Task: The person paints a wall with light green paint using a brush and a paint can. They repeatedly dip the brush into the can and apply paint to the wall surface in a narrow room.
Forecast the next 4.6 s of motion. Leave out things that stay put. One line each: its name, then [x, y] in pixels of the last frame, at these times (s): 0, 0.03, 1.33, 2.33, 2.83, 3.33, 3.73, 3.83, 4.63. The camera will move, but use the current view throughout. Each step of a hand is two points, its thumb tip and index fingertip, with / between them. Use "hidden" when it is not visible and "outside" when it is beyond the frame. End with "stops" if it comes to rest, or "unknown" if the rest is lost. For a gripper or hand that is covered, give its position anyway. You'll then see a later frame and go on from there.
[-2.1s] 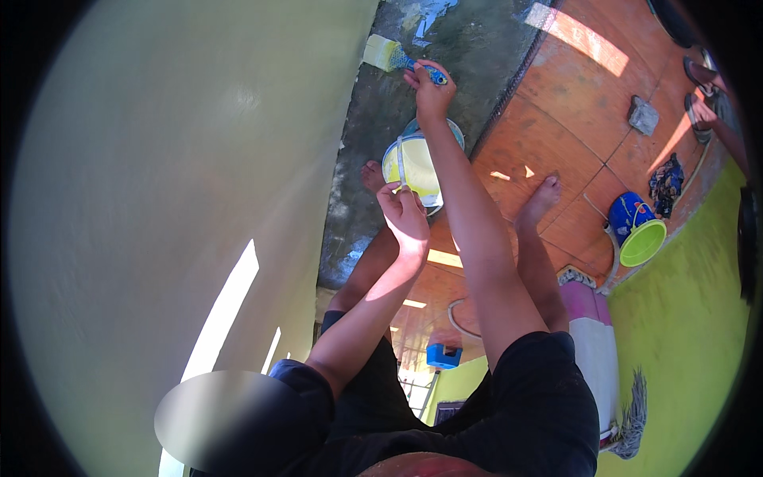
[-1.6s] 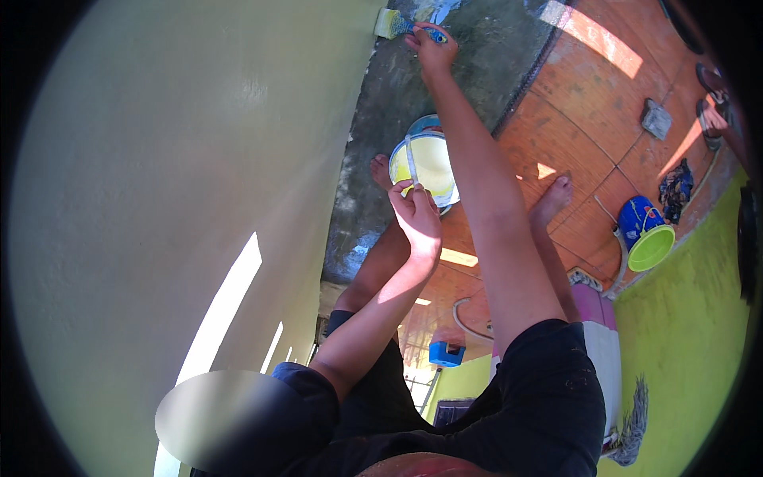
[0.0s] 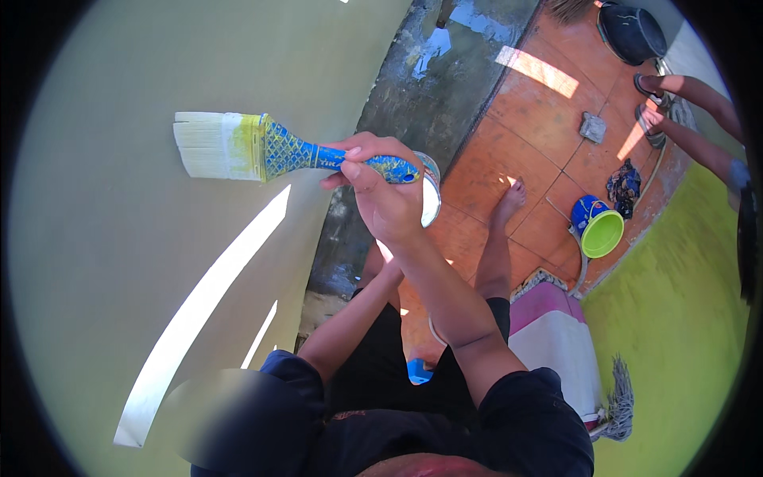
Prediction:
blue-handled paintbrush: [296, 153] [298, 143] [377, 90] [503, 159] [584, 464] hidden hidden hidden outside
paint can with white handle: [426, 191] [425, 191] [395, 202] [393, 239] outside hidden outside stops
left hand: [401, 210]/[391, 206] [401, 212]/[392, 208] [385, 226]/[379, 220] [369, 255]/[367, 246] outside unknown
right hand: [357, 153]/[354, 143] [354, 158]/[351, 148] [392, 91]/[392, 88] [540, 175]/[537, 166] [633, 461]/[633, 450] outside outside outside outside

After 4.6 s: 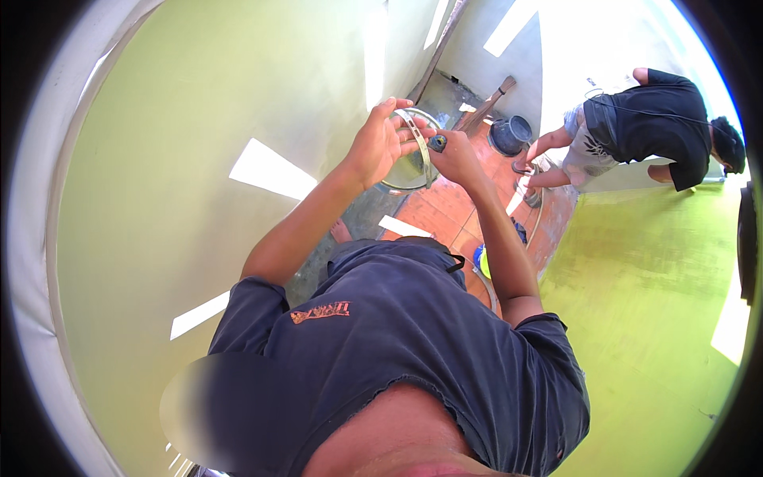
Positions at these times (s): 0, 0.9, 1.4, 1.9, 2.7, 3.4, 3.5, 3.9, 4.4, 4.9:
blue-handled paintbrush: [434, 144] [439, 163] [450, 169] [420, 129] [403, 154] [376, 157] [375, 156] [382, 157] [377, 156] [379, 145]
paint can with white handle: [407, 151] [419, 143] [415, 153] [389, 171] [377, 190] [381, 205] [380, 203] [378, 197] stops
left hand: [391, 98]/[411, 106] [415, 109]/[426, 119] [389, 137]/[387, 142] [368, 171]/[369, 173] [369, 200]/[364, 199] [379, 208]/[375, 207] stops
right hand: [424, 147]/[424, 138] [435, 158]/[438, 156] [471, 171]/[468, 170] [438, 136]/[434, 134] [413, 158]/[413, 158] [380, 159]/[382, 158] [380, 157]/[382, 156] [390, 162]/[389, 161] [382, 156]/[382, 155] [384, 149]/[384, 147]

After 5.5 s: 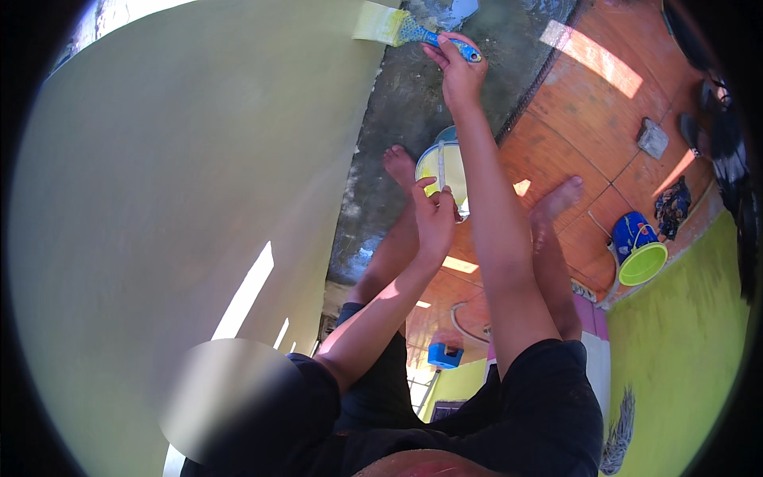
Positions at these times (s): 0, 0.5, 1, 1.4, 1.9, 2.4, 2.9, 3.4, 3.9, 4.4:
blue-handled paintbrush: [415, 32] [260, 121] [440, 51] [417, 41] [346, 82] [412, 39] [103, 386] [337, 56] hidden hidden
paint can with white handle: [447, 173] [463, 169] [451, 170] [448, 165] [470, 166] [452, 169] [477, 205] [416, 242] [422, 281] [428, 395]
left hand: [447, 189]/[436, 181] [445, 191]/[434, 182] [447, 189]/[439, 181] [446, 186]/[436, 178] [457, 186]/[447, 184] [450, 183]/[439, 175] [438, 216]/[429, 206] [417, 264]/[405, 246] [400, 318]/[385, 303] [382, 409]/[359, 390]
right hand: [442, 36]/[442, 31] [362, 120]/[351, 103] [455, 53]/[456, 49] [424, 43]/[425, 41] [400, 100]/[393, 89] [430, 41]/[430, 37] [201, 433]/[171, 414] [382, 57]/[385, 47] unknown

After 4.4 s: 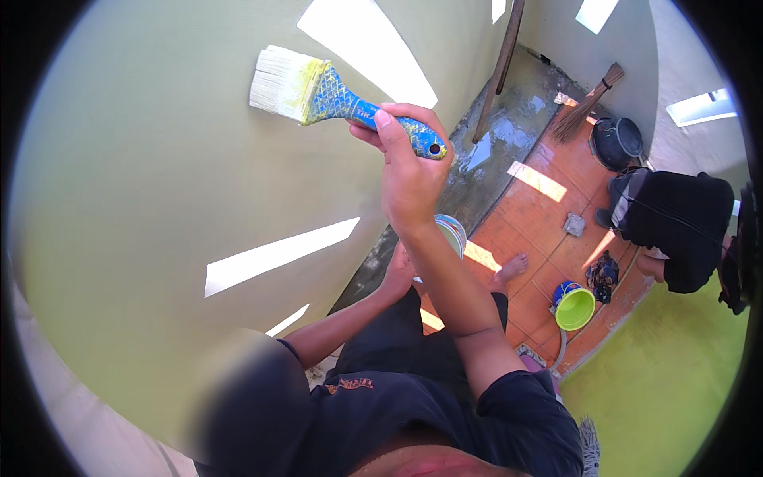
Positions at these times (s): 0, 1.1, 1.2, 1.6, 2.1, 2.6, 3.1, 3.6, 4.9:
blue-handled paintbrush: [343, 103] [440, 209] [436, 214] [417, 236] [431, 245] [479, 220] [383, 74] [429, 123] [353, 43]
paint can with white handle: [445, 240] [376, 331] [366, 341] [338, 342] [371, 285] [401, 244] [372, 242] [379, 248] [383, 251]
left hand: [422, 257]/[416, 242] [291, 283]/[354, 244] [268, 291]/[335, 247] [251, 294]/[310, 255] [319, 249]/[350, 229] [337, 216]/[361, 214] [328, 221]/[344, 224] [327, 238]/[340, 241] [340, 241]/[352, 245]
right hand: [387, 118]/[383, 115] [426, 229]/[430, 218] [406, 229]/[412, 217] [408, 245]/[403, 228] [428, 244]/[430, 235] [514, 224]/[514, 217] [421, 79]/[420, 75] [444, 123]/[444, 121] [401, 51]/[402, 47]

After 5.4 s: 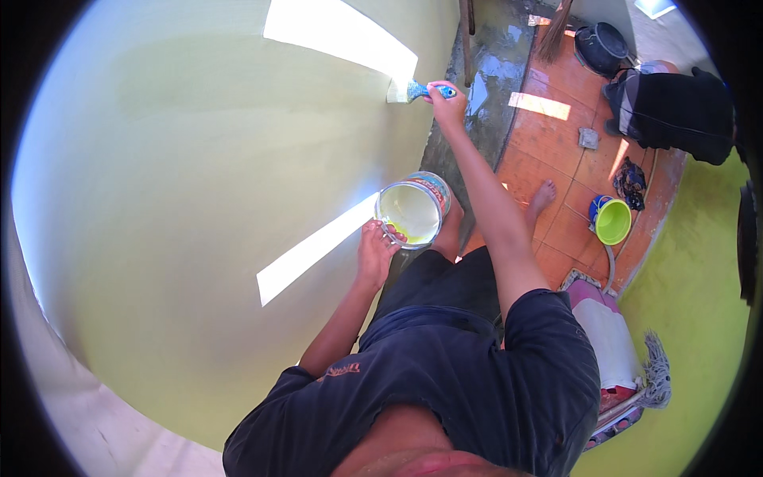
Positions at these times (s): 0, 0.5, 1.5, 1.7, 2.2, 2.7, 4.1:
blue-handled paintbrush: [418, 91] [416, 85] [430, 96] [420, 96] [148, 26] [350, 91] [319, 74]
left hand: [372, 224]/[380, 225] [377, 232]/[383, 231] [378, 237]/[385, 236] [379, 236]/[387, 235] [379, 219]/[386, 215] [375, 205]/[384, 200] [381, 217]/[387, 216]
right hand: [428, 84]/[428, 84] [432, 83]/[431, 82] [441, 92]/[441, 90] [429, 92]/[429, 91] outside [374, 75]/[377, 74] [360, 66]/[360, 62]

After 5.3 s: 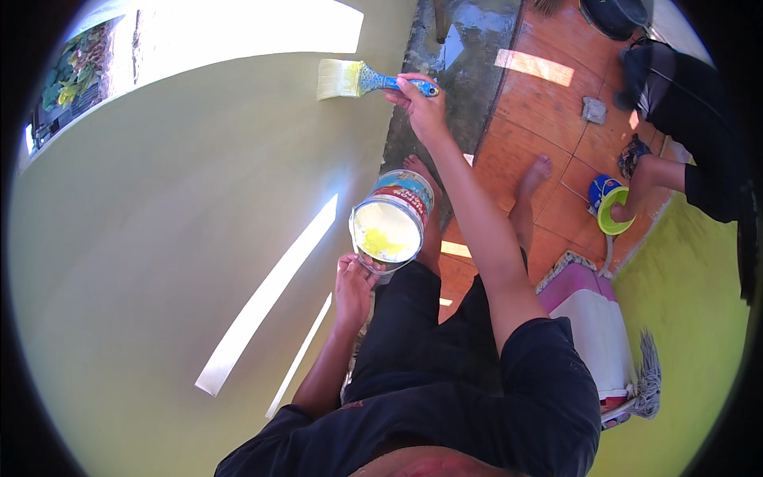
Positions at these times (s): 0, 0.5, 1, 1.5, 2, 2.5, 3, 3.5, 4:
blue-handled paintbrush: [376, 81] [369, 83] [406, 72] [110, 206] [290, 97] hidden hidden hidden [495, 139]
paint can with white handle: [391, 222] [398, 217] [397, 221] [378, 260] [377, 280] [356, 295] [385, 321] [431, 387] [401, 420]
left hand: [353, 260]/[356, 258] [360, 260]/[366, 256] [364, 264]/[366, 260] [364, 270]/[365, 261] [341, 284]/[350, 273] [340, 282]/[351, 266] [343, 326]/[352, 309] [375, 390]/[381, 375] [373, 426]/[374, 413]
right hand: [402, 80]/[400, 76] [389, 87]/[387, 81] [417, 70]/[416, 67] [117, 175]/[132, 163] [315, 79]/[324, 71] unknown

